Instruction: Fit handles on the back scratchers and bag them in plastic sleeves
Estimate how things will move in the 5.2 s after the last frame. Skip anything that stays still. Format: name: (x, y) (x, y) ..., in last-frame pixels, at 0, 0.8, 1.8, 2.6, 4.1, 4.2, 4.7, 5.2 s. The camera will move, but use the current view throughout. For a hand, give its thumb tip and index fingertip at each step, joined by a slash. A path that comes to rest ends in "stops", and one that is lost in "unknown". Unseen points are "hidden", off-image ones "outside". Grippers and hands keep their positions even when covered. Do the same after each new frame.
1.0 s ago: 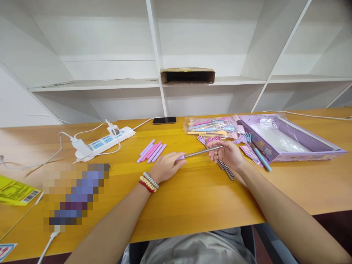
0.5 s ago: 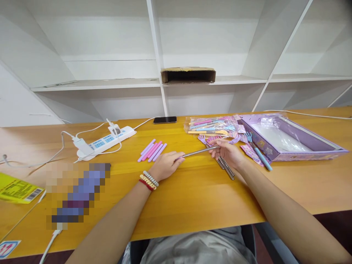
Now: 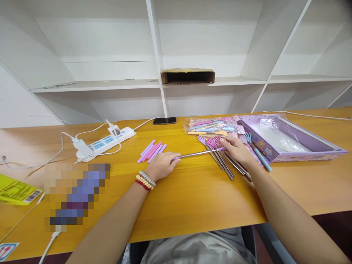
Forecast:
purple telescopic back scratcher: (198, 153) (194, 160) (196, 160) (195, 166) (191, 144) (191, 144) (197, 141) (182, 147)
left hand: (179, 160)/(181, 156) (179, 163)/(179, 161) (174, 164)/(176, 160) (188, 168)/(188, 166) (150, 143)/(143, 152) (146, 142)/(141, 151) (135, 141)/(132, 150) (156, 144)/(152, 153)
right hand: (220, 141)/(220, 146) (209, 160)/(209, 160) (212, 159)/(213, 161) (202, 165)/(205, 167) (248, 140)/(250, 140) (252, 139)/(253, 139) (274, 129)/(279, 139) (221, 140)/(222, 146)

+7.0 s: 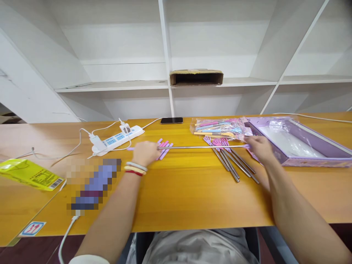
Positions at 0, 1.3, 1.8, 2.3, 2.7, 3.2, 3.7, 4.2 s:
purple telescopic back scratcher: hidden (194, 144) (191, 146) (190, 166) (196, 159) (204, 156) (206, 153) (219, 155)

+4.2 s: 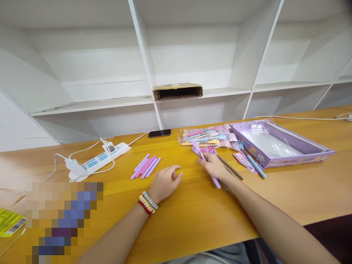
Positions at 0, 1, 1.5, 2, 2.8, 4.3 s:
purple telescopic back scratcher: (207, 166) (201, 171) (201, 171) (201, 171) (201, 171) (197, 168)
clear plastic sleeve: hidden hidden hidden (274, 139) (194, 140) (180, 174)
left hand: (181, 174)/(181, 169) (180, 177)/(180, 175) (180, 178)/(180, 175) (180, 179)/(181, 175) (179, 176)/(188, 175) (180, 172)/(178, 167)
right hand: (200, 160)/(199, 162) (229, 139)/(228, 140) (265, 146)/(273, 148) (273, 140)/(283, 143) (241, 142)/(242, 132) (196, 168)/(198, 164)

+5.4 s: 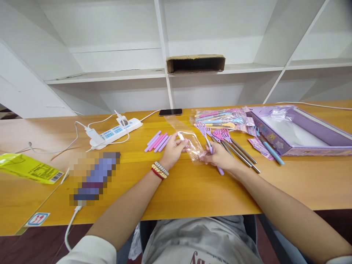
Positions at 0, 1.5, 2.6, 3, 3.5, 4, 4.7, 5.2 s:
purple telescopic back scratcher: (211, 150) (202, 147) (206, 144) (205, 146) (204, 148) (204, 146) (200, 150) (186, 143)
clear plastic sleeve: (186, 139) (174, 134) (176, 134) (175, 134) (173, 135) (183, 139) (183, 138) (168, 132)
purple handle tube: (154, 138) (154, 138) (154, 138) (154, 138) (146, 137) (126, 140) stops
left hand: (189, 140)/(184, 134) (183, 137)/(179, 137) (186, 140)/(186, 138) (182, 136)/(184, 138) (181, 135)/(183, 139) (191, 143)/(192, 144) (188, 139)/(188, 141) (173, 131)/(173, 133)
right hand: (201, 159)/(208, 151) (202, 149)/(207, 156) (205, 148)/(204, 148) (205, 149)/(203, 149) (204, 151)/(202, 150) (205, 149)/(203, 150) (202, 155)/(200, 144) (203, 160)/(202, 156)

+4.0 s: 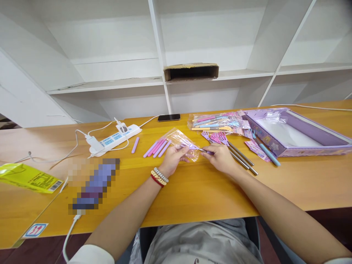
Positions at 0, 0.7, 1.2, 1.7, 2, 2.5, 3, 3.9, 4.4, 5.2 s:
purple telescopic back scratcher: (202, 150) (199, 154) (185, 147) (183, 146) (182, 147) (183, 149) (185, 144) (191, 148) (190, 149) (187, 148)
clear plastic sleeve: (181, 144) (181, 143) (167, 137) (167, 134) (166, 137) (171, 138) (181, 142) (188, 147) (189, 149) (185, 147)
left hand: (189, 148)/(191, 148) (186, 144)/(187, 145) (171, 136)/(172, 138) (181, 143)/(184, 145) (179, 140)/(178, 142) (182, 143)/(182, 147) (193, 152)/(192, 154) (198, 157)/(196, 165) (198, 156)/(195, 164) (195, 153)/(195, 160)
right hand: (203, 153)/(202, 153) (200, 159)/(198, 148) (202, 164)/(200, 159) (198, 163)/(201, 154) (198, 164)/(199, 154) (198, 172)/(193, 152) (197, 170)/(195, 152) (197, 169)/(193, 154) (196, 166)/(196, 156) (197, 168)/(196, 166)

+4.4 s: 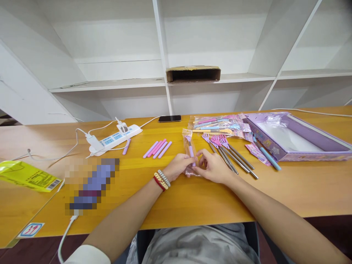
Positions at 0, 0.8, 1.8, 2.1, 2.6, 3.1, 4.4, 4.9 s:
purple telescopic back scratcher: (191, 150) (187, 150) (186, 138) (187, 140) (191, 143) (193, 145) (194, 148) (195, 147)
clear plastic sleeve: (190, 150) (186, 149) (183, 135) (185, 137) (188, 139) (192, 142) stops
left hand: (199, 158)/(195, 166) (196, 155)/(195, 162) (199, 159)/(199, 160) (200, 163)/(198, 166) (201, 168)/(199, 171) (201, 171)/(199, 172) (200, 166)/(197, 172) (199, 166)/(194, 171)
right hand: (196, 168)/(196, 158) (198, 170)/(196, 169) (198, 163)/(200, 163) (198, 163)/(201, 162) (200, 166)/(202, 160) (198, 167)/(200, 177) (200, 165)/(209, 172) (199, 164)/(208, 172)

